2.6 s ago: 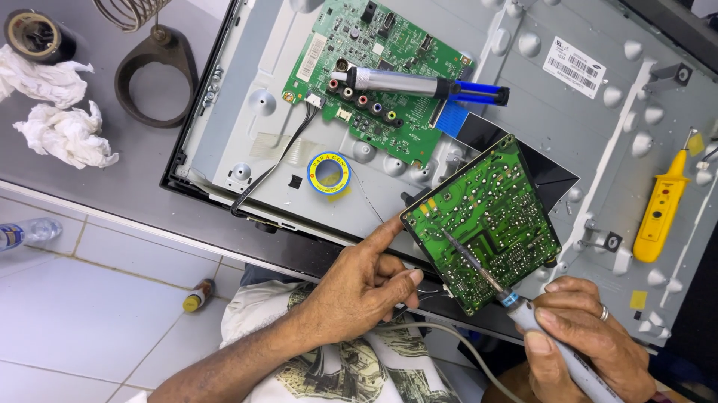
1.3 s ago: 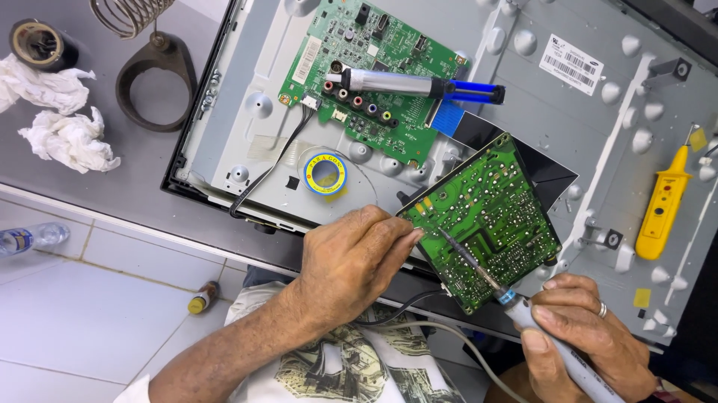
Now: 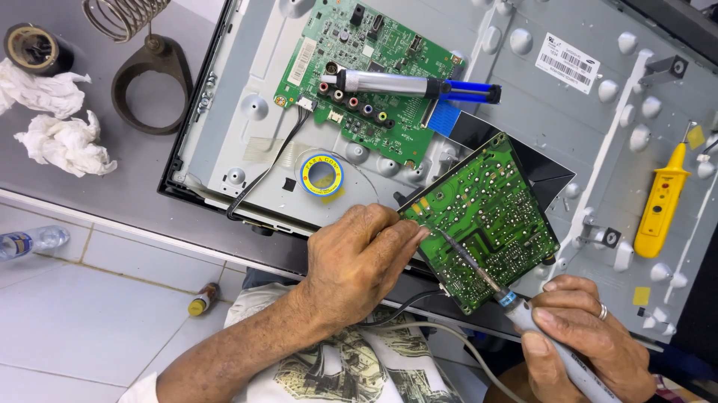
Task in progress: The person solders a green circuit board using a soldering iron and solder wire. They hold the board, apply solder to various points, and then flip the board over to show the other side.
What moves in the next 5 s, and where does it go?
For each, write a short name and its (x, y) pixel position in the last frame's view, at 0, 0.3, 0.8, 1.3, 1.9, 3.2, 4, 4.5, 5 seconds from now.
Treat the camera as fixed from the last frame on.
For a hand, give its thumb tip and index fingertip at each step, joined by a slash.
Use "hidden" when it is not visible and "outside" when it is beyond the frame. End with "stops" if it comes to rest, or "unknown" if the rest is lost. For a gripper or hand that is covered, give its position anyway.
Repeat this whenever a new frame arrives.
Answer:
grey soldering iron: (523, 315) (520, 315) (520, 314) (520, 315) (527, 317) outside (540, 401) outside (197, 361)
thin solder wire: (369, 185) (369, 185) (369, 186) (371, 198) (370, 201) (370, 208) (371, 221) stops
left hand: (423, 231)/(413, 227) (423, 229)/(412, 227) (421, 234)/(411, 230) (402, 253)/(391, 247) (398, 259)/(391, 258) (397, 292)/(397, 275) (309, 338)/(309, 325) (174, 307)/(192, 321) (133, 319)/(131, 348)
right hand: (528, 330)/(539, 318) (522, 326)/(533, 314) (522, 326)/(533, 313) (525, 325)/(535, 315) (537, 333)/(545, 323) outside outside outside outside

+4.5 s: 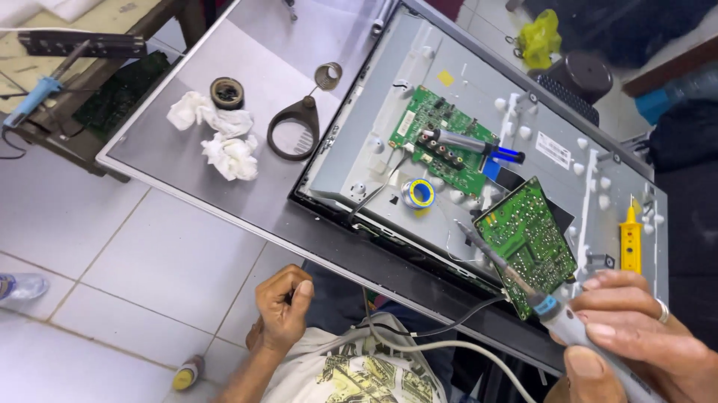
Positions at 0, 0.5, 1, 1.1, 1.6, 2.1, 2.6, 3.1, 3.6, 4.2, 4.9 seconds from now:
grey soldering iron: (564, 325) (461, 224) (336, 199) (327, 194) (252, 150) (261, 128) (270, 125) (268, 136) stops
left hand: (307, 281)/(305, 305) (290, 277)/(274, 310) (348, 310)/(330, 268) (328, 304)/(316, 262) (223, 207)/(230, 181) (245, 168)/(254, 144) (275, 158)/(274, 139) (300, 178)/(282, 138) (277, 178)/(261, 144) (261, 174)/(238, 136) (271, 264)/(266, 229)
right hand: (579, 336)/(599, 331) (431, 224)/(449, 223) (349, 230)/(336, 222) (341, 232)/(329, 222) (448, 351)/(456, 343) (509, 334)/(510, 327) (537, 333)/(545, 330) (559, 321)/(585, 312) (554, 321)/(574, 302) (539, 310)/(557, 290) (542, 314)/(568, 290)

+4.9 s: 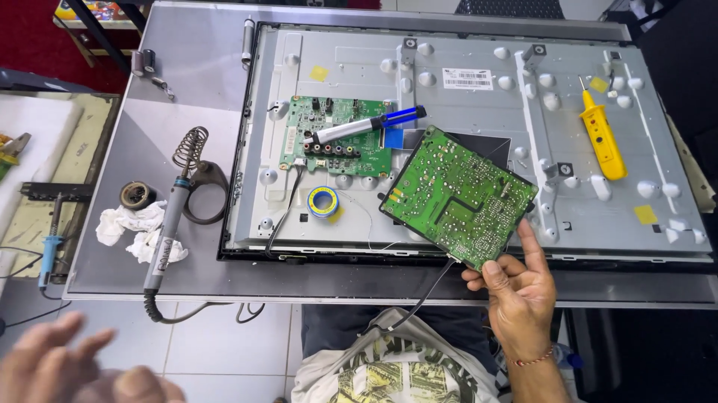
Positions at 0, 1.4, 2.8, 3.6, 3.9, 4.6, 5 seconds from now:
green and yellow circuit board: (458, 198) (464, 166) (458, 166) stops
left hand: (138, 353)/(109, 332) (407, 218)/(408, 194) (401, 213)/(400, 196) (401, 217)/(400, 204) (402, 217)/(397, 201) (400, 216)/(397, 204) (399, 212)/(392, 186)
right hand: (489, 264)/(521, 224) (506, 230)/(527, 184) (495, 235)/(509, 200) (496, 236)/(508, 202) (495, 235)/(508, 198) (492, 239)/(511, 201) (487, 244)/(508, 212)

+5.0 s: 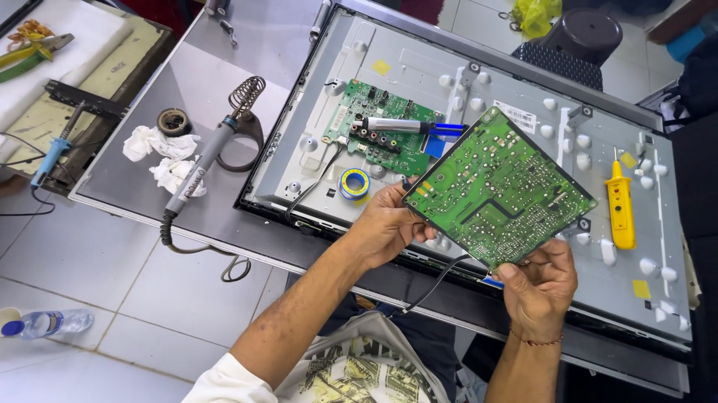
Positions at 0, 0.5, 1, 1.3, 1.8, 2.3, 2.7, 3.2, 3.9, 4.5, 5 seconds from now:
green and yellow circuit board: (498, 190) (490, 194) (493, 192) (493, 192) (491, 194) (493, 197) (490, 197) (494, 196) (499, 193) (516, 239) (468, 297)
left hand: (432, 214)/(431, 188) (432, 213)/(430, 211) (422, 234)/(437, 201) (436, 220)/(435, 208) (434, 219)/(436, 208) (431, 223)/(430, 214) (432, 227)/(432, 213) (436, 226)/(435, 215) (401, 199)/(436, 184) (414, 173)/(465, 179) (444, 198)/(474, 205)
right hand: (503, 269)/(532, 245) (507, 274)/(533, 240) (509, 269)/(538, 231) (506, 265)/(540, 229) (505, 269)/(538, 232) (506, 271)/(540, 233) (505, 270)/(539, 233) (507, 270)/(541, 235) (507, 263)/(543, 236) (526, 282)/(560, 288) (516, 297)/(527, 300)

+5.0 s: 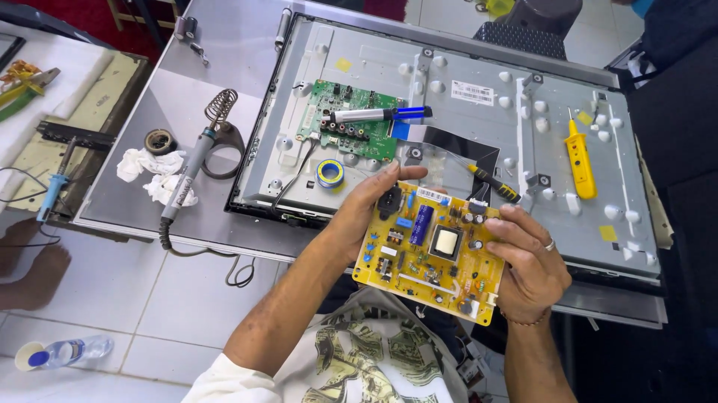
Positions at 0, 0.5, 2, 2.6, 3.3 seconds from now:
green and yellow circuit board: (431, 251) (424, 229) (422, 222) stops
left hand: (395, 167)/(428, 172) (392, 166)/(413, 158) (388, 159)/(408, 156) (395, 157)/(412, 156) (407, 158)/(419, 154)
right hand: (471, 244)/(482, 246) (504, 234)/(510, 231) (469, 258)/(475, 244) (450, 268)/(461, 244) (456, 216)/(455, 206)

